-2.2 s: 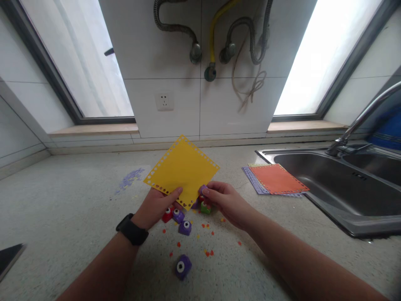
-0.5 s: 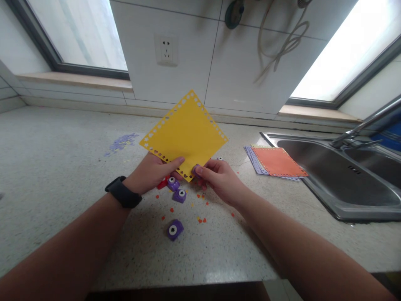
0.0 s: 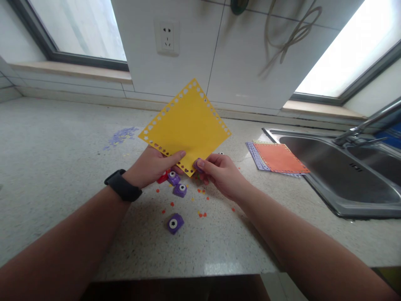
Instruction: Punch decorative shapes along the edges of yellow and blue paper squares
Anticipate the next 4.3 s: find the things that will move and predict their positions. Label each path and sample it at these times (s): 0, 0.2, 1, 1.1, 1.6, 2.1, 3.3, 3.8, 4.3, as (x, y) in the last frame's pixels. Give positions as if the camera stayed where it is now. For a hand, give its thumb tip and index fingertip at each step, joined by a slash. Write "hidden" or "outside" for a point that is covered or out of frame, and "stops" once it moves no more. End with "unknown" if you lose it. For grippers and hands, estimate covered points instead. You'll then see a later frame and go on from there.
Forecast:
yellow paper square: (186, 128) (186, 127) (186, 127) (187, 127) (187, 126) (183, 127) (155, 157) stops
purple craft punch: (197, 165) (197, 164) (198, 165) (198, 165) (198, 164) (219, 149) (219, 155) stops
left hand: (187, 153)/(188, 149) (188, 153)/(188, 149) (189, 153)/(188, 154) (189, 153)/(189, 153) (188, 151)/(189, 151) (183, 149)/(184, 149) (149, 172)/(154, 167) (151, 173)/(155, 164) (154, 176)/(160, 168)
right hand: (196, 162)/(198, 172) (195, 162)/(198, 172) (195, 162)/(198, 170) (194, 163)/(197, 169) (195, 163)/(195, 168) (218, 144)/(216, 151) (223, 149)/(221, 153) (223, 147)/(222, 154) (226, 146)/(224, 150)

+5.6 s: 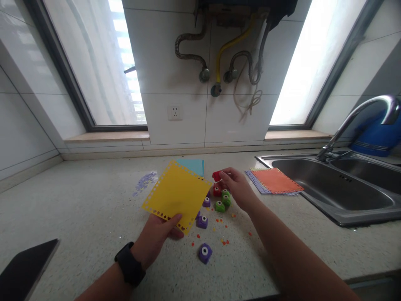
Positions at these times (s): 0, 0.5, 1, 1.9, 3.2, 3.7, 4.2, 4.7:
yellow paper square: (177, 196) (172, 195) (168, 194) (172, 194) (174, 188) stops
red craft punch: (217, 176) (214, 182) (211, 187) (198, 198) (189, 213) stops
right hand: (219, 173)/(218, 176) (210, 190)/(211, 179) (206, 196)/(208, 186) (195, 201)/(194, 201) (186, 212)/(189, 218) stops

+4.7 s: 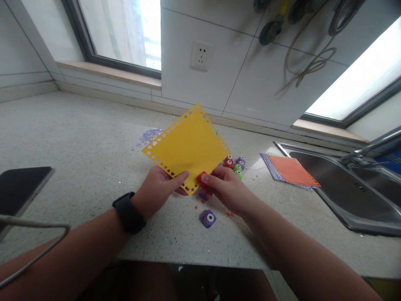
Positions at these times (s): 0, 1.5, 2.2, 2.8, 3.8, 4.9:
yellow paper square: (187, 147) (185, 148) (191, 153) (193, 155) (188, 160) (169, 146)
red craft punch: (202, 179) (225, 164) (220, 175) (215, 184) stops
left hand: (192, 173)/(193, 166) (189, 170)/(189, 164) (190, 171)/(192, 170) (189, 167)/(191, 168) (190, 175)/(193, 172) (181, 168)/(180, 170)
right hand: (200, 176)/(198, 183) (223, 165)/(221, 169) unknown

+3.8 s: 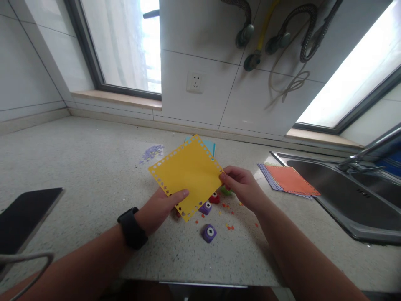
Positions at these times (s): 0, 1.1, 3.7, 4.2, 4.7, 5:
yellow paper square: (187, 176) (169, 163) hidden hidden (169, 168) (171, 168)
green craft punch: (226, 190) (226, 190) (223, 167) (220, 172) (213, 174) (207, 179)
left hand: (189, 190)/(192, 186) (181, 183)/(180, 185) unknown
right hand: (219, 175)/(220, 181) (231, 171)/(229, 174) (224, 173)/(225, 168) (222, 180)/(226, 172) (214, 179)/(212, 175) (208, 184)/(208, 187)

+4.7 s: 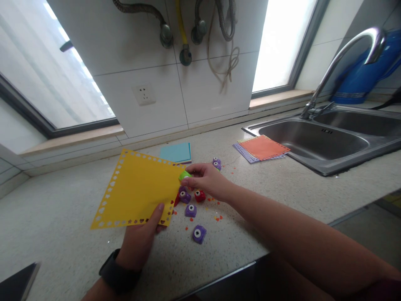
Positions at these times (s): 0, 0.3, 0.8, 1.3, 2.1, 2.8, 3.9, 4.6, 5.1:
yellow paper square: (140, 191) (143, 190) (147, 189) (150, 188) (150, 188) (149, 187) (149, 186) (148, 188) (146, 188)
green craft punch: (185, 176) (182, 184) (176, 195) (173, 198) (172, 200) (172, 200) (171, 200) (173, 198) (173, 195)
left hand: (163, 208)/(161, 204) (165, 205)/(163, 204) (168, 204)/(164, 201) (168, 203)/(165, 199) stops
right hand: (179, 184)/(180, 180) (176, 191)/(182, 192) (171, 197)/(176, 199) (170, 200)/(175, 204) (169, 200)/(176, 204) (167, 200)/(175, 203) (165, 203)/(173, 205) (169, 197)/(177, 200) (168, 192)/(174, 197)

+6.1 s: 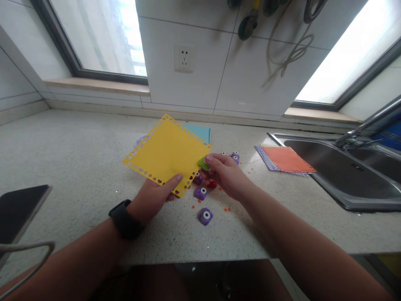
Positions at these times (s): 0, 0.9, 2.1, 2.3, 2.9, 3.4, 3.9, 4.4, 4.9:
yellow paper square: (168, 155) (174, 152) (166, 148) (165, 147) (163, 147) (160, 147) (158, 148) stops
green craft punch: (204, 163) (209, 169) (204, 171) stops
purple craft punch: (200, 193) (200, 193) (200, 193) (200, 193) (201, 187) (224, 145) (228, 146) (223, 153) (222, 158)
left hand: (183, 174)/(182, 172) (181, 172)/(183, 163) (175, 167)/(175, 165) (174, 167)/(174, 166) (177, 168)/(175, 162) (177, 168)/(172, 160) (174, 170)/(169, 162) stops
right hand: (203, 156)/(204, 167) (204, 171)/(207, 169) (207, 166)/(207, 168) (208, 168)/(205, 169) (202, 192)/(204, 187) (225, 146)/(231, 144) (230, 156)/(236, 141) (224, 162)/(226, 147) (222, 167)/(225, 151)

